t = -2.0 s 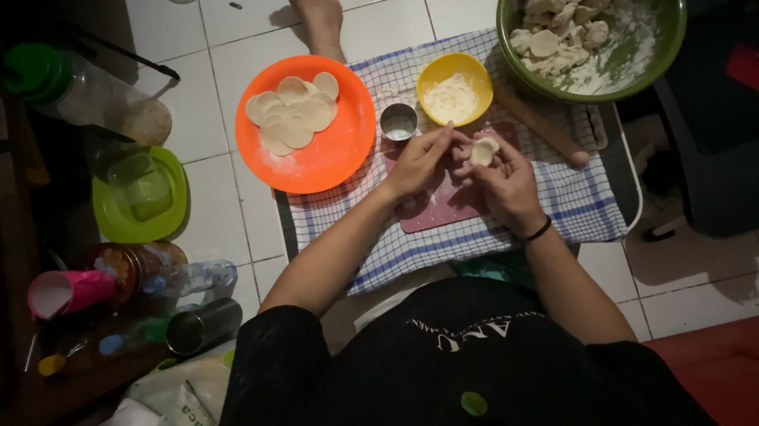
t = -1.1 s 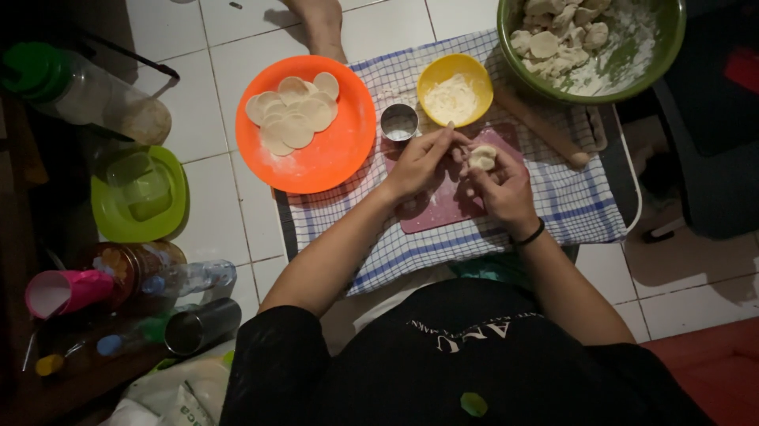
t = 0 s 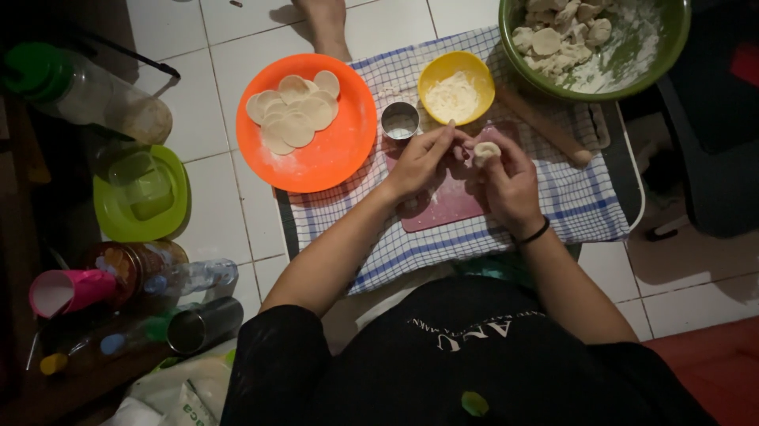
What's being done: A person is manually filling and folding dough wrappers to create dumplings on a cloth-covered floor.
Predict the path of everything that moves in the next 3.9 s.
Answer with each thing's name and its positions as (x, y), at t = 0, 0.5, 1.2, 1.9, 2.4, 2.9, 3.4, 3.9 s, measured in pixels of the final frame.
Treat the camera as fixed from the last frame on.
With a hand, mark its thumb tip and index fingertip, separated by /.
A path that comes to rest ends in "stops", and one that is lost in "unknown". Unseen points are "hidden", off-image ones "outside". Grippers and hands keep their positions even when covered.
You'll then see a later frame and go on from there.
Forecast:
small piece of pale dough: (486, 151) (480, 160) (484, 150) (479, 149) (474, 166) (482, 162) (484, 158) (491, 144)
right hand: (492, 153)/(487, 141) (478, 162)/(478, 143) (465, 168)/(481, 131) (468, 163)/(481, 135) (461, 170)/(467, 151) (472, 173)/(478, 136) (472, 163)/(469, 148) (478, 157)/(482, 129)

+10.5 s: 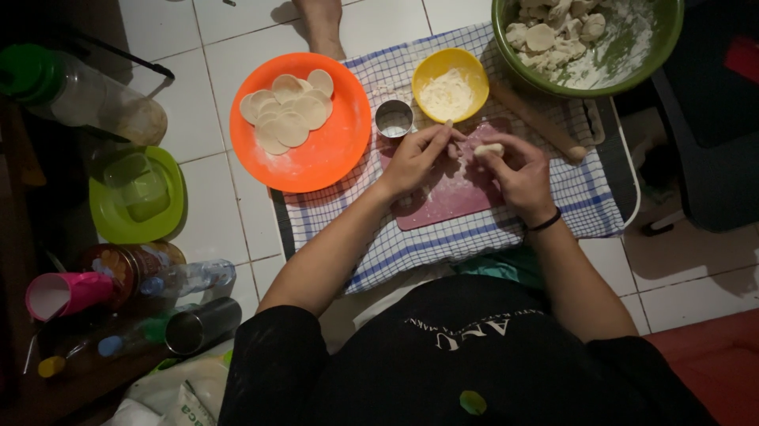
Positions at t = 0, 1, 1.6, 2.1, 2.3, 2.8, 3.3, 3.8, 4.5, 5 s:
small piece of pale dough: (489, 150) (489, 146) (483, 150) (472, 159) (473, 153) (471, 153) (467, 142) (469, 146) (470, 147) (464, 140)
left hand: (448, 128)/(464, 140) (447, 128)/(464, 140) (451, 131)/(465, 140) (472, 160)/(473, 145) (467, 152)/(470, 143) (470, 164)/(473, 141) (463, 152)/(467, 138) (462, 155)/(469, 144) (464, 155)/(473, 145) (457, 141)/(462, 130)
right hand: (480, 157)/(484, 140) (484, 150)/(482, 129) (465, 158)/(472, 137) (467, 170)/(477, 136) (460, 165)/(479, 129) (473, 154)/(476, 138) (495, 146)/(490, 152) (496, 76)/(553, 47) (589, 40)/(577, 30) (498, 124)/(485, 105)

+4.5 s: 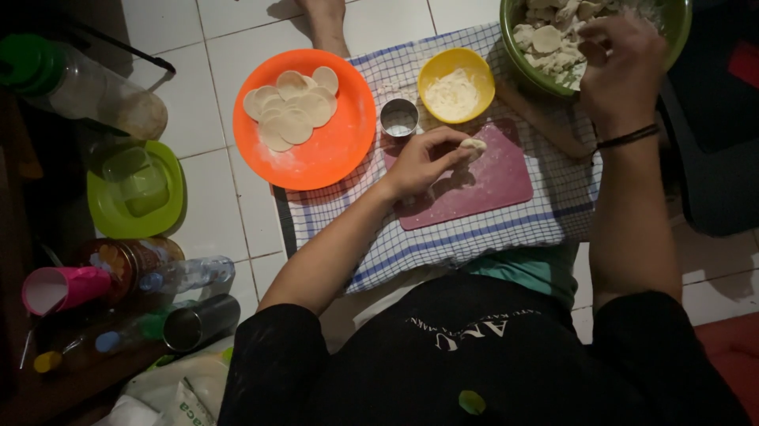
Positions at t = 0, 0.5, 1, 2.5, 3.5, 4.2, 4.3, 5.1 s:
small piece of pale dough: (473, 147) (467, 139) (478, 141) (478, 143) (473, 151) (464, 151) (468, 151) (452, 113)
left hand: (467, 155)/(476, 145) (460, 140)/(465, 129) (468, 150)/(467, 123) (469, 156)/(472, 131) (470, 157)/(472, 143) (463, 153)/(465, 142) (467, 155)/(468, 139) (456, 146)/(453, 165)
right hand: (594, 42)/(583, 31) (502, 123)/(490, 104) (480, 139)/(483, 125) (474, 156)/(477, 129) (475, 152)/(474, 139) (466, 160)/(472, 148) (467, 163)/(474, 145) (451, 103)/(452, 99)

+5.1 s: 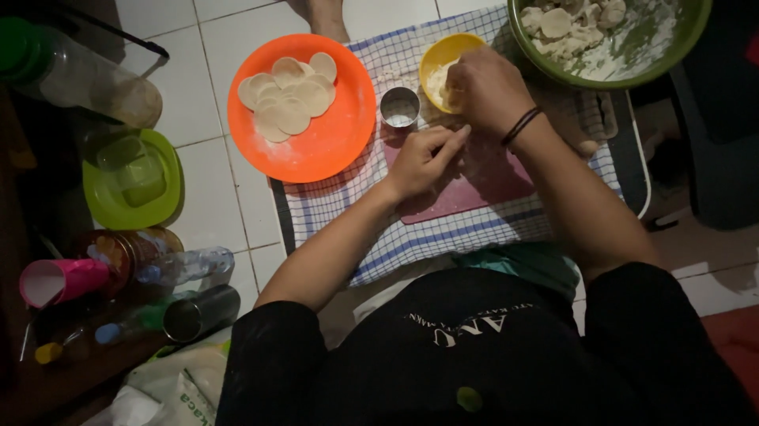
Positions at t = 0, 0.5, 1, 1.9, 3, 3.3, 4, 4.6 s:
small piece of pale dough: (459, 104) (450, 81) (452, 80) (457, 78) (492, 144) stops
right hand: (458, 93)/(458, 90) (447, 94)/(445, 78) (457, 84)/(446, 77) (451, 84)/(449, 75) (482, 140)/(476, 136) (487, 139)/(480, 137) (473, 151)/(471, 130) (468, 159)/(480, 128)

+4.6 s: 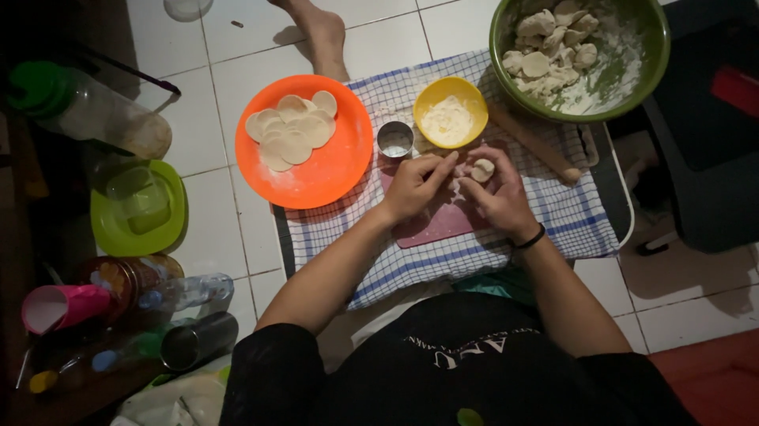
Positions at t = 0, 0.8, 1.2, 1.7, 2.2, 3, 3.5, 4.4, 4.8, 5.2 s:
right hand: (458, 183)/(469, 154) (458, 180)/(457, 168) (471, 170)/(463, 159) (467, 174)/(469, 148) (466, 177)/(465, 173) (480, 172)/(467, 175) (471, 172)/(472, 136) (483, 158)/(473, 143) (480, 166)/(471, 172) (480, 165)/(479, 136)

